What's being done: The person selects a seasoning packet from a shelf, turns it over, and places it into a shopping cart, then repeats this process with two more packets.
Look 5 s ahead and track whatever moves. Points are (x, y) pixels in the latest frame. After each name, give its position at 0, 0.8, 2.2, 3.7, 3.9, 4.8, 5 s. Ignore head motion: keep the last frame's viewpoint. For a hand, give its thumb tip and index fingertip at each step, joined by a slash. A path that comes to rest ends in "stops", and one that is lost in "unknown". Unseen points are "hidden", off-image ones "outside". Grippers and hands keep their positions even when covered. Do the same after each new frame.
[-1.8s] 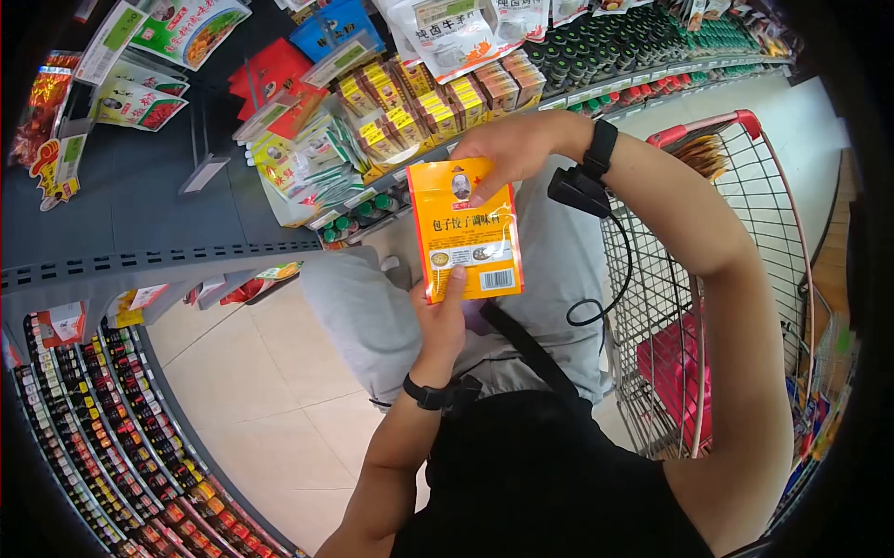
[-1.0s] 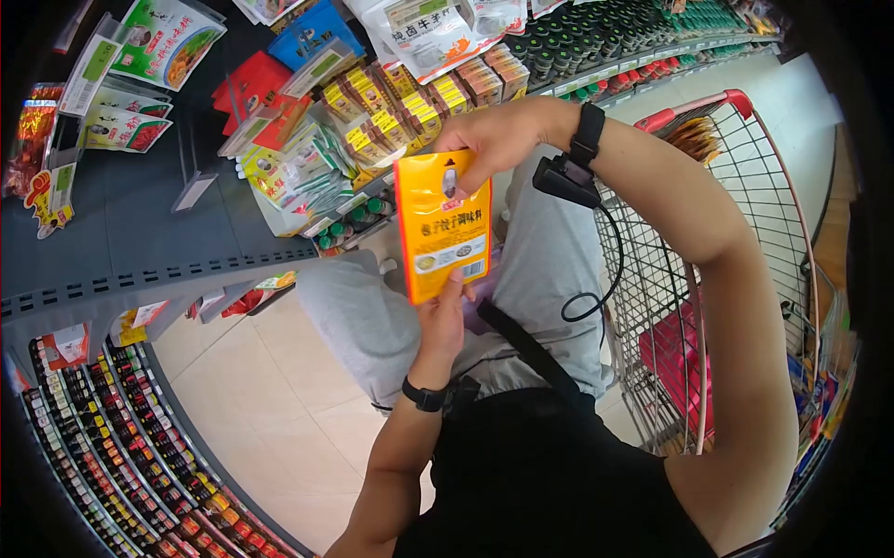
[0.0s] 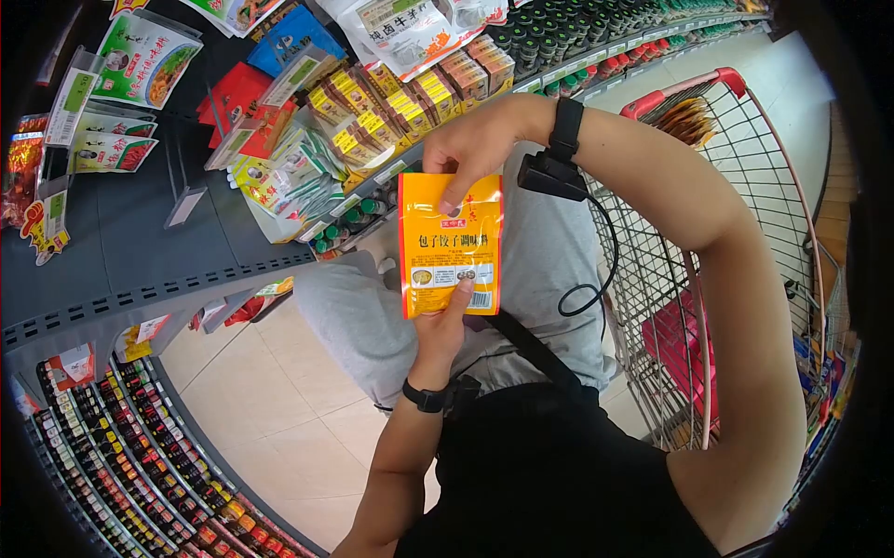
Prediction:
yellow dumpling seasoning packet: (451, 244) (441, 249) (436, 240) (427, 215) (427, 214) (429, 209) (426, 202)
left hand: (465, 281)/(450, 258) (446, 276)/(427, 253) (434, 270)/(420, 246) (407, 271)/(387, 245) (414, 270)/(407, 241) (418, 281)/(433, 255) (400, 295)/(407, 245)
right hand: (450, 215)/(447, 209) (445, 213)/(439, 213) (452, 209)/(451, 205) (436, 160)/(418, 170) (437, 153)/(400, 151) (427, 141)/(435, 147) (420, 133)/(430, 143)

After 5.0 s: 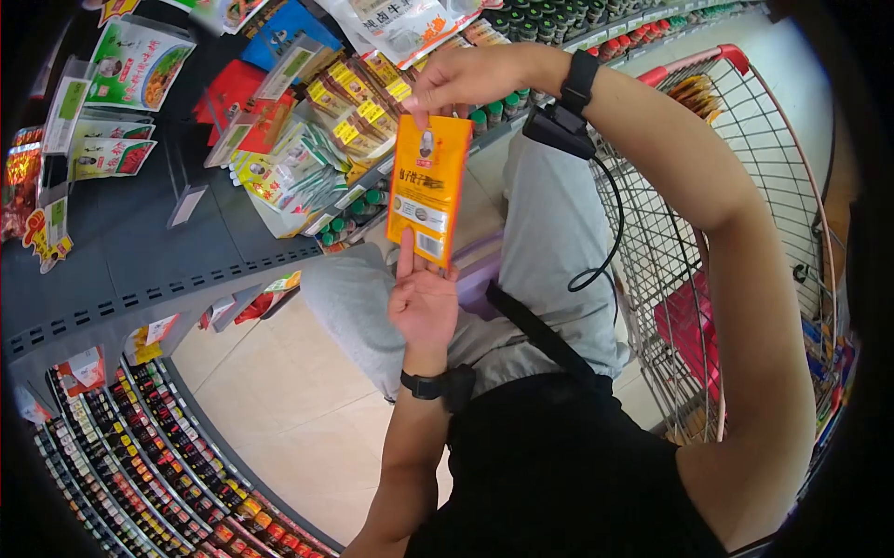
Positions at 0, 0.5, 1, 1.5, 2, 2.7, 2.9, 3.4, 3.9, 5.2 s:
yellow dumpling seasoning packet: (427, 187) (435, 200) (420, 223) hidden (718, 138) (707, 135) (713, 120) stops
left hand: (405, 283)/(410, 233) (405, 283)/(424, 237) (389, 291)/(404, 255) (389, 292)/(413, 263) (400, 284)/(430, 268) (420, 275)/(447, 258) (420, 275)/(447, 257) (425, 272)/(451, 259) (425, 275)/(448, 262) (437, 266)/(463, 254)
right hand: (417, 117)/(429, 127) (429, 134)/(436, 149) (393, 139)/(426, 196) unknown

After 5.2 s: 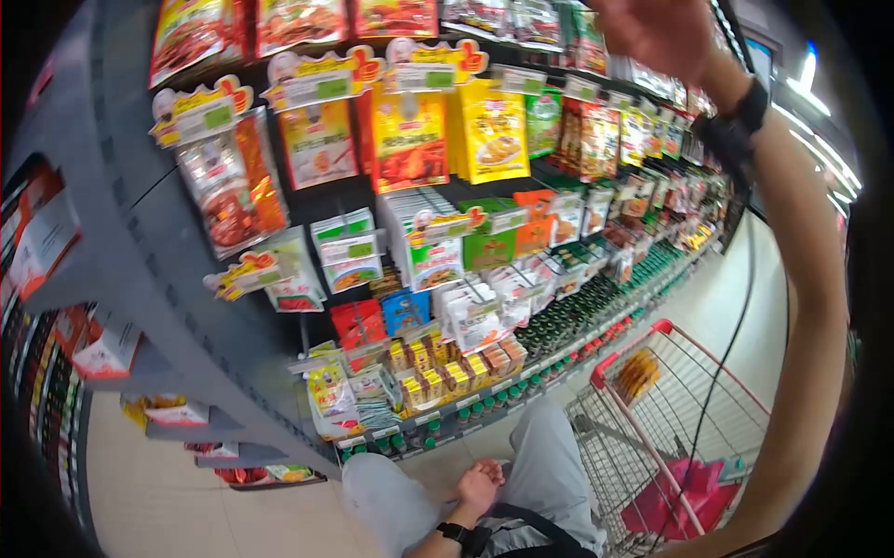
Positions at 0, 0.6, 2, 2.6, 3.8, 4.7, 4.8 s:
yellow dumpling seasoning packet: (319, 142) (320, 137) (322, 149) (450, 451) (448, 406) (461, 426) (455, 422)
left hand: (473, 469)/(491, 464) (451, 479)/(467, 471) (469, 477)/(485, 472) (462, 445)/(486, 434) (462, 433)/(430, 421) (467, 437)/(468, 426) (468, 438)/(468, 427)
right hand: outside/(627, 6) (304, 170)/(310, 172) (342, 176)/(352, 165) (492, 433)/(489, 430) (484, 424)/(478, 401) (490, 419)/(480, 396) (492, 425)/(478, 402)

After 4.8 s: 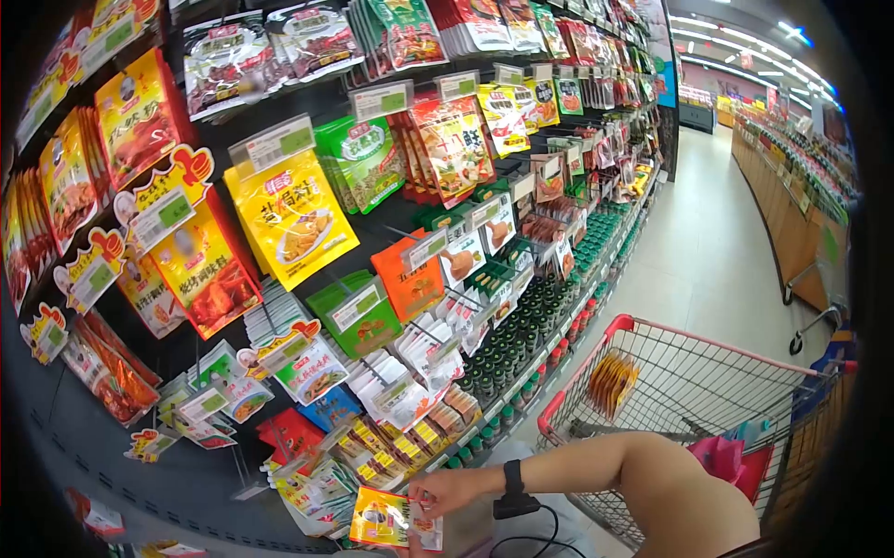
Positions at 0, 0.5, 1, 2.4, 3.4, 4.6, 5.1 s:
yellow dumpling seasoning packet: (397, 519) (397, 499) (412, 496) (432, 518) (645, 395) (624, 388) (623, 386)
left hand: (414, 532)/(417, 516) (420, 536)/(418, 521) (424, 538)/(428, 526) (427, 548)/(438, 538) (417, 542)/(426, 540) (424, 544)/(430, 544) (428, 543)/(434, 543)
right hand: (426, 522)/(411, 497) (425, 510)/(408, 507) (422, 501)/(414, 490) (426, 503)/(426, 499) (642, 375)/(646, 371) (632, 393)/(630, 381) (628, 394)/(635, 375)

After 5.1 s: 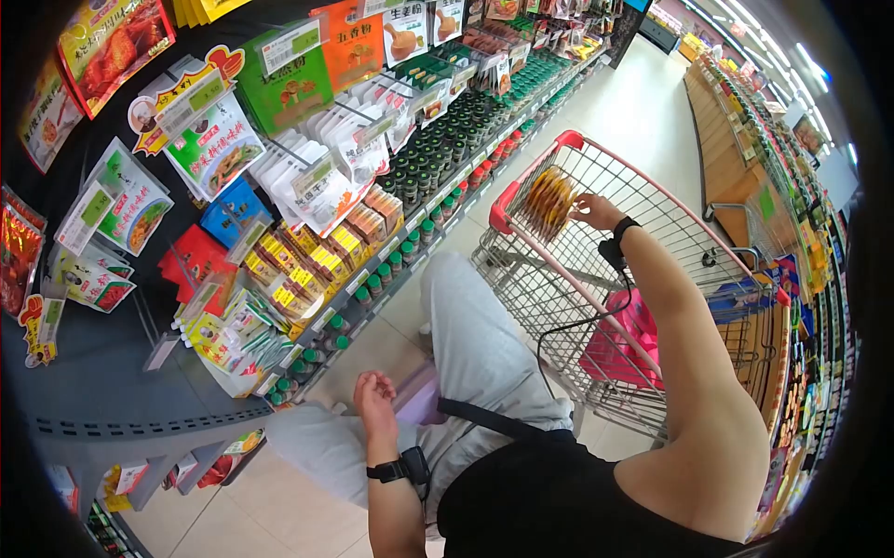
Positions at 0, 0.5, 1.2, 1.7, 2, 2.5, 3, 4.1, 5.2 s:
yellow dumpling seasoning packet: (49, 114) (49, 114) (49, 114) (49, 114) (49, 114) (49, 114) hidden (167, 262) (358, 359)
left hand: (370, 376)/(376, 375) (377, 373)/(382, 372) (231, 443)/(245, 426) unknown
right hand: (571, 214)/(577, 198) (559, 167)/(564, 178) (334, 240)/(350, 246) (369, 292)/(372, 284) (378, 289)/(380, 278) (377, 290)/(383, 281) (376, 280)/(364, 267) (379, 306)/(357, 308) (397, 365)/(360, 367)

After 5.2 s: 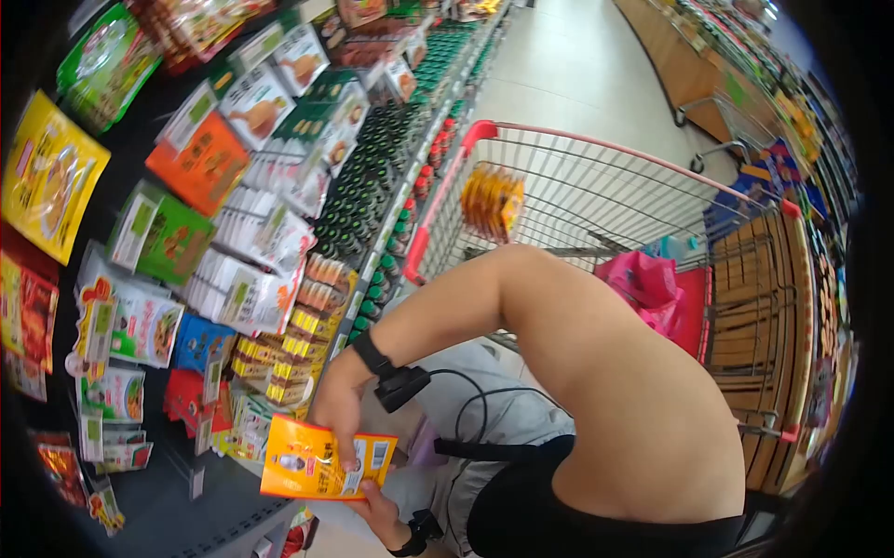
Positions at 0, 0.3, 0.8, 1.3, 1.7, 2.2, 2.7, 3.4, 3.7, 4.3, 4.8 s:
yellow dumpling seasoning packet: (328, 462) (325, 460) (286, 494) (305, 454) (326, 465) (307, 457) (306, 450) (338, 442) (336, 445) (344, 491) (481, 134)
left hand: (362, 478)/(327, 465) (357, 480)/(321, 467) (332, 486)/(316, 475) (352, 478)/(292, 473) (346, 481)/(332, 469) (325, 490)/(319, 474) (333, 483)/(292, 489) (339, 476)/(324, 462) (334, 488)/(320, 474) (333, 506)/(328, 497) (320, 495)/(321, 492)
right hand: (349, 473)/(330, 471) (352, 472)/(325, 466) (309, 459)/(289, 444) (321, 442)/(278, 434) (336, 444)/(301, 441) (300, 419)/(312, 413) (300, 410)/(272, 408) (325, 404)/(322, 405) (325, 408)/(323, 405) (340, 485)/(316, 475) (504, 136)/(493, 132)

